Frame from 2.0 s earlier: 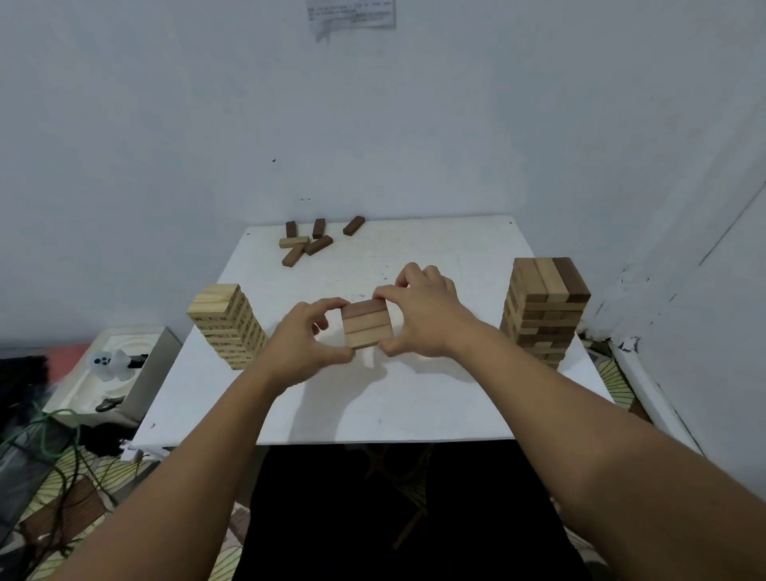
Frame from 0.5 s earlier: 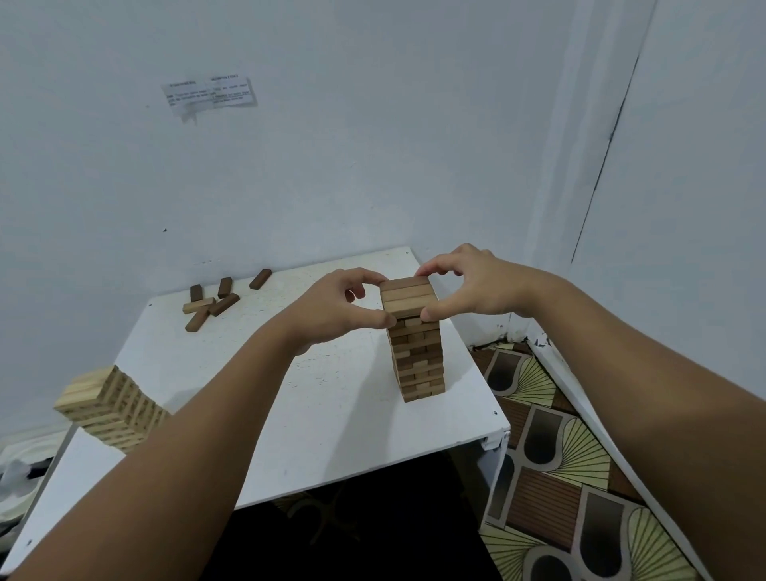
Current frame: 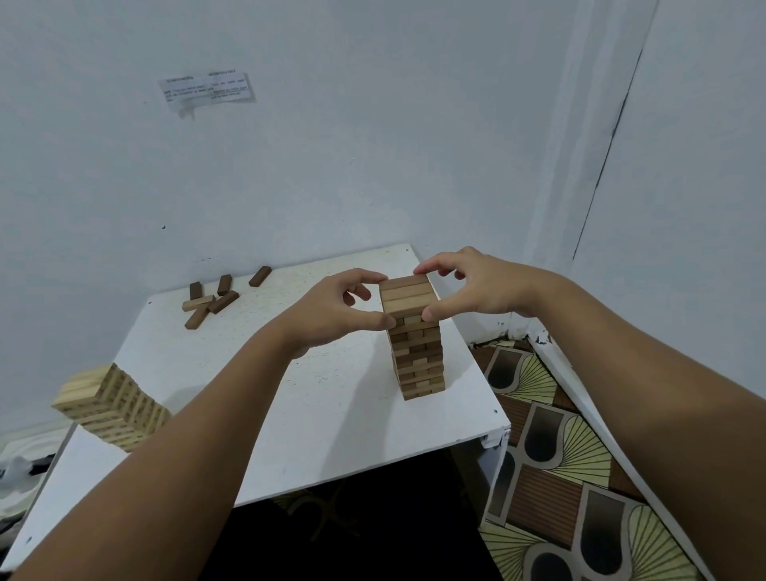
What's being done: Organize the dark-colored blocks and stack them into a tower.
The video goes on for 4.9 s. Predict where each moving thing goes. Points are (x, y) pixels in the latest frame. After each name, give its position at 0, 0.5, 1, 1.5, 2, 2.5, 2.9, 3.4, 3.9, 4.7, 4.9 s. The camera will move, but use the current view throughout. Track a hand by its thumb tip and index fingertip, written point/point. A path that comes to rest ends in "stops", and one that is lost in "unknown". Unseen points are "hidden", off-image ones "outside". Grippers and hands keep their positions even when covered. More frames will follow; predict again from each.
medium brown wooden block: (196, 317) (196, 317) (196, 317) (196, 317) (196, 317) (196, 317) (201, 308) (219, 320) (240, 368) (267, 395) (275, 403)
dark brown wooden block: (223, 302) (223, 302) (223, 302) (223, 302) (223, 302) (223, 302) (222, 299) (247, 314) (274, 375) (287, 397) (289, 402)
dark brown wooden block: (260, 276) (260, 276) (260, 276) (260, 276) (260, 276) (260, 276) (257, 275) (272, 297) (291, 346) (302, 391) (306, 395)
left hand: (393, 319)/(388, 278) (390, 320)/(379, 276) (390, 317)/(381, 284) (286, 288)/(280, 279) (229, 352)/(223, 335) (222, 303)/(208, 298) (227, 319)/(213, 299) (233, 324)/(238, 317) (255, 374)/(262, 371) (288, 405)/(281, 398) (286, 419)/(278, 383)
right hand: (421, 314)/(414, 270) (428, 315)/(415, 264) (427, 313)/(415, 274) (337, 237)/(341, 210) (265, 335)/(268, 311) (268, 300)/(259, 285) (268, 297)/(250, 275) (281, 314)/(267, 304) (294, 370)/(285, 360) (306, 421)/(298, 409) (306, 420)/(304, 401)

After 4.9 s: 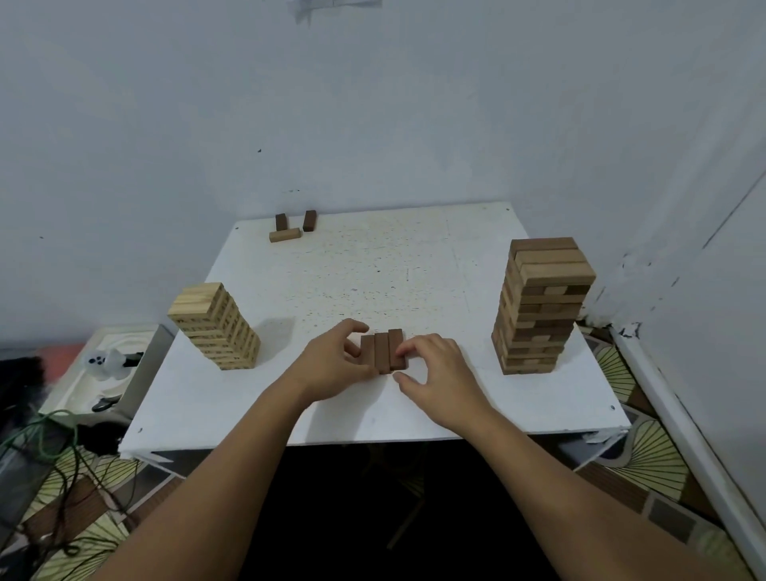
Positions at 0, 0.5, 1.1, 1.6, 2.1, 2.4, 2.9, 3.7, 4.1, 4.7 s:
medium brown wooden block: (367, 351) (368, 353) (368, 355) (334, 306) (402, 249) (492, 231) (530, 244) (532, 249) stops
dark brown wooden block: (382, 352) (381, 353) (382, 355) (349, 303) (420, 247) (511, 230) (550, 245) (552, 249) stops
dark brown wooden block: (396, 349) (397, 350) (397, 352) (365, 299) (439, 242) (535, 228) (575, 244) (581, 249) stops
left hand: (378, 369)/(371, 331) (376, 382)/(375, 333) (381, 379)/(378, 336) (353, 334)/(345, 287) (424, 279)/(412, 228) (515, 258)/(503, 213) (552, 267)/(539, 230) (546, 273)/(532, 235) (542, 275)/(530, 241) (552, 283)/(542, 234)
right hand: (398, 374)/(397, 355) (399, 372)/(397, 323) (391, 378)/(386, 336) (362, 329)/(352, 279) (435, 272)/(422, 220) (529, 254)/(514, 198) (565, 269)/(550, 219) (571, 275)/(559, 227) (570, 274)/(560, 230) (577, 281)/(554, 223)

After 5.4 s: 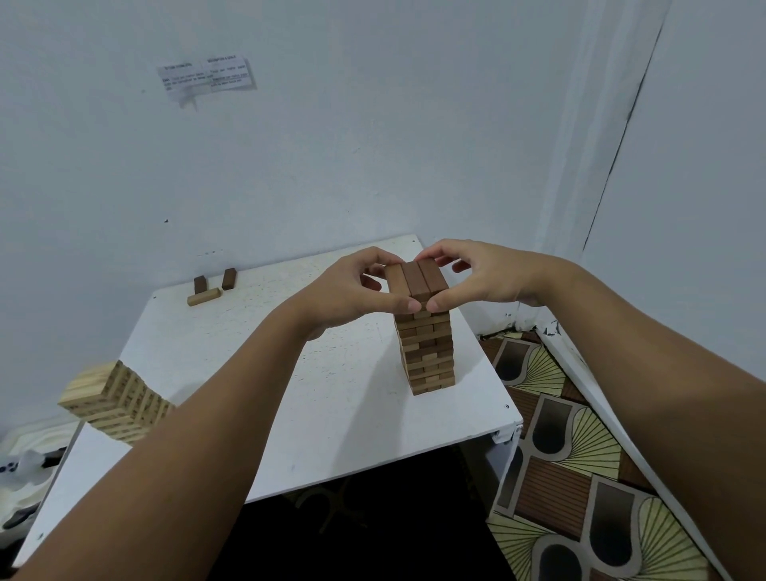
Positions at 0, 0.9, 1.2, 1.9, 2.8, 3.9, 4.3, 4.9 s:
dark brown wooden block: (200, 284) (200, 284) (200, 284) (200, 284) (207, 283) (279, 375) (288, 400) (300, 400)
dark brown wooden block: (229, 278) (229, 278) (229, 278) (229, 278) (227, 279) (295, 373) (303, 394) (313, 392)
tan wooden block: (203, 296) (203, 296) (203, 296) (203, 296) (223, 297) (293, 401) (292, 445) (263, 424)
left hand: (415, 305)/(407, 270) (367, 243)/(353, 236) (270, 296)/(269, 297) (223, 331)/(218, 314) (212, 289)/(206, 290) (291, 392)/(283, 400) (285, 412)/(278, 409) (265, 414)/(250, 424)
right hand: (430, 305)/(415, 263) (421, 238)/(417, 222) (341, 202)/(333, 204) (261, 313)/(258, 293) (251, 295)/(230, 280) (313, 383)/(296, 375) (312, 404)/(303, 379) (318, 413)/(305, 399)

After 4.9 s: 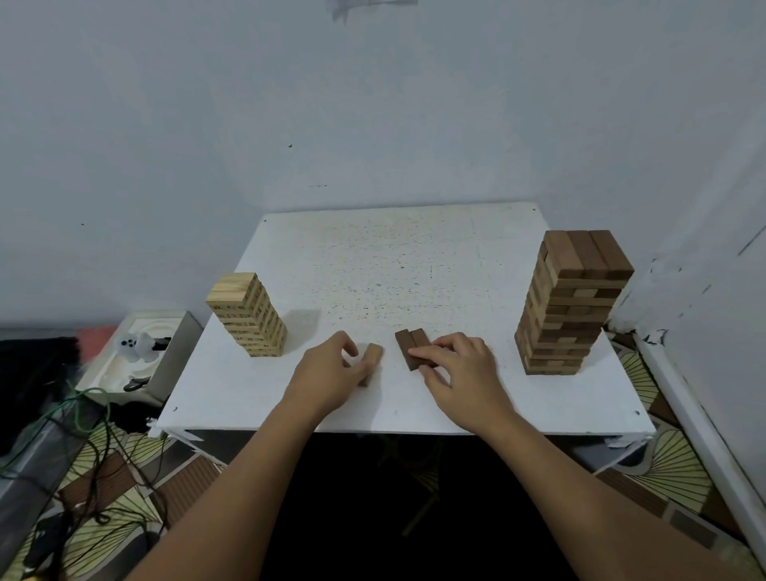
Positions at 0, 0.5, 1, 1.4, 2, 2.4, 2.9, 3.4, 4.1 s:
dark brown wooden block: (423, 345) (418, 352) (409, 360) stops
tan wooden block: (370, 363) (388, 347) (400, 336) stops
left hand: (375, 355)/(358, 361) (414, 363)/(395, 338) (400, 374)/(399, 319) (392, 378)/(377, 332) (390, 377)/(373, 333) (389, 379)/(374, 329) (391, 376)/(382, 332) (389, 379)/(378, 362) (391, 378)/(371, 329)
right hand: (424, 366)/(412, 349) (434, 361)/(430, 327) (441, 358)/(433, 337) (435, 357)/(426, 342) (434, 357)/(425, 345) (427, 369)/(427, 332) (419, 361)/(425, 333) (419, 364)/(425, 343) (417, 365)/(431, 313)

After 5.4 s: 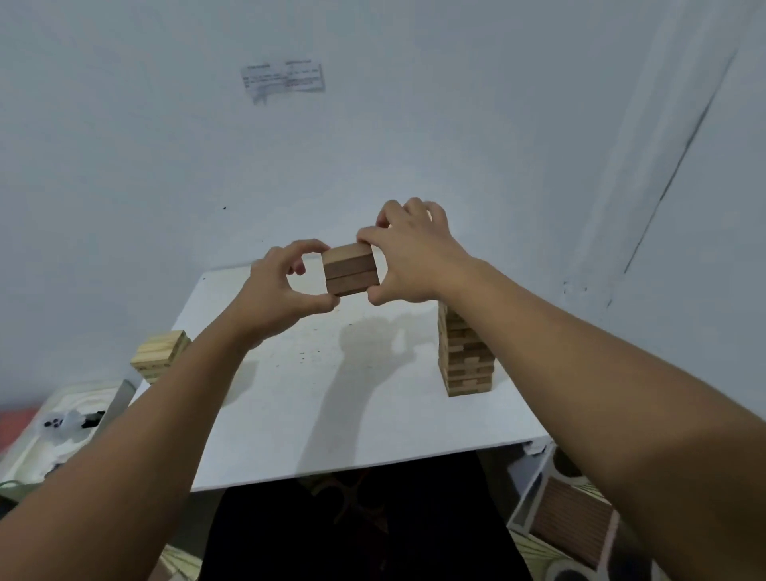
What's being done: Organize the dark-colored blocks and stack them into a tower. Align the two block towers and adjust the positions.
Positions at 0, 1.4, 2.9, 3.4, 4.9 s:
dark brown wooden block: (351, 268) (470, 273) stops
dark brown wooden block: (353, 284) (473, 285) stops
tan wooden block: (347, 253) (467, 262) stops
left hand: (337, 298)/(331, 252) (457, 300)/(446, 252) (430, 231)/(442, 242) (447, 238)/(506, 270) (145, 294)/(153, 283)
right hand: (368, 291)/(364, 248) (488, 296)/(482, 242) (505, 245)/(479, 244) (500, 249)/(473, 252) (239, 304)/(242, 284)

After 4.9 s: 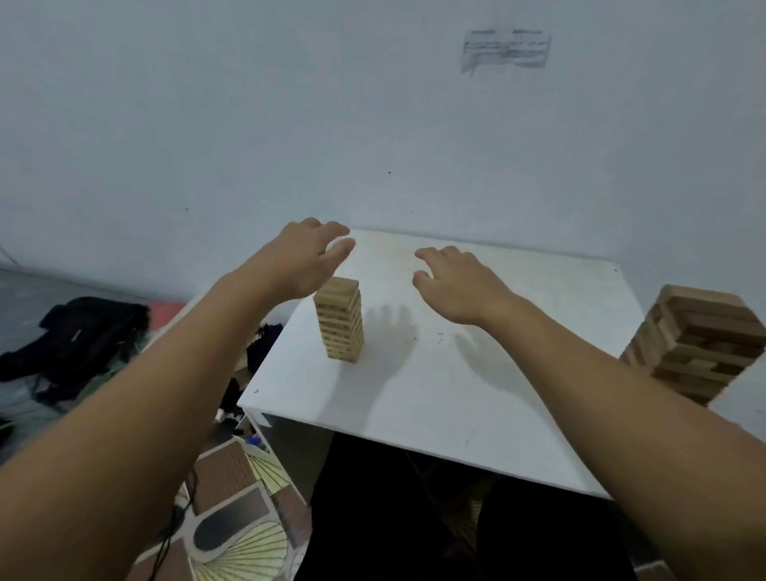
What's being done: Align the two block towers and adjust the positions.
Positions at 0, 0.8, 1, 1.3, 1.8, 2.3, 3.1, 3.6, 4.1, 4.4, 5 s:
left hand: (348, 241)/(346, 232) (300, 335)/(314, 305) (274, 272)/(295, 273) (286, 252)/(321, 265) (307, 262)/(334, 265) (289, 290)/(307, 283) (335, 365)/(341, 325) (340, 364)/(345, 327) (340, 358)/(347, 330) (340, 359)/(345, 333) (347, 358)/(350, 332)
right hand: (421, 273)/(420, 253) (376, 328)/(377, 301) (389, 292)/(388, 277) (372, 278)/(357, 268) (352, 270)/(356, 266) (380, 293)/(388, 277) (343, 362)/(355, 332) (341, 359)/(358, 330) stops

